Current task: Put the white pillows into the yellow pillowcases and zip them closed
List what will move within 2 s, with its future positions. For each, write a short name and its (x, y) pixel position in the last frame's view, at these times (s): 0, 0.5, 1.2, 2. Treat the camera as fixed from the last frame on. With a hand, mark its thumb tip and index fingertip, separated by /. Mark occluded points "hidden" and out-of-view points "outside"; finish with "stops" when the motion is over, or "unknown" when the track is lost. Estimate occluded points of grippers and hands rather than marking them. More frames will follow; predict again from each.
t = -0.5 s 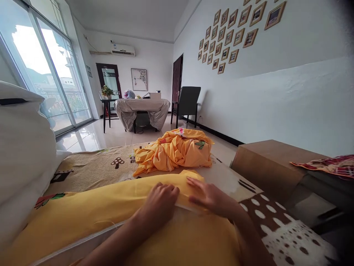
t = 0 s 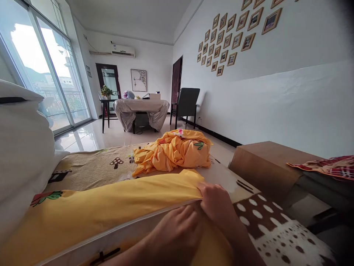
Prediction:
pillow in yellow pillowcase: (133, 240) (128, 245) (134, 252) (138, 245)
left hand: (198, 236)/(200, 233) (194, 215)/(195, 200) (204, 217)/(201, 205) (198, 200)/(203, 190)
right hand: (208, 196)/(199, 195) (194, 180)/(188, 176) (203, 183)/(195, 176) (200, 183)/(193, 171)

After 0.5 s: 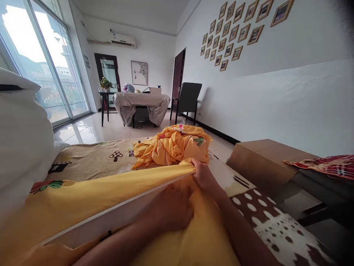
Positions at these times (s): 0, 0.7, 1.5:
pillow in yellow pillowcase: (127, 233) (133, 239) (136, 233)
left hand: (192, 207)/(193, 193) (201, 209)/(199, 198) (195, 193)/(201, 184)
right hand: (193, 175)/(187, 170) (201, 177)/(194, 171) (199, 177)/(192, 165)

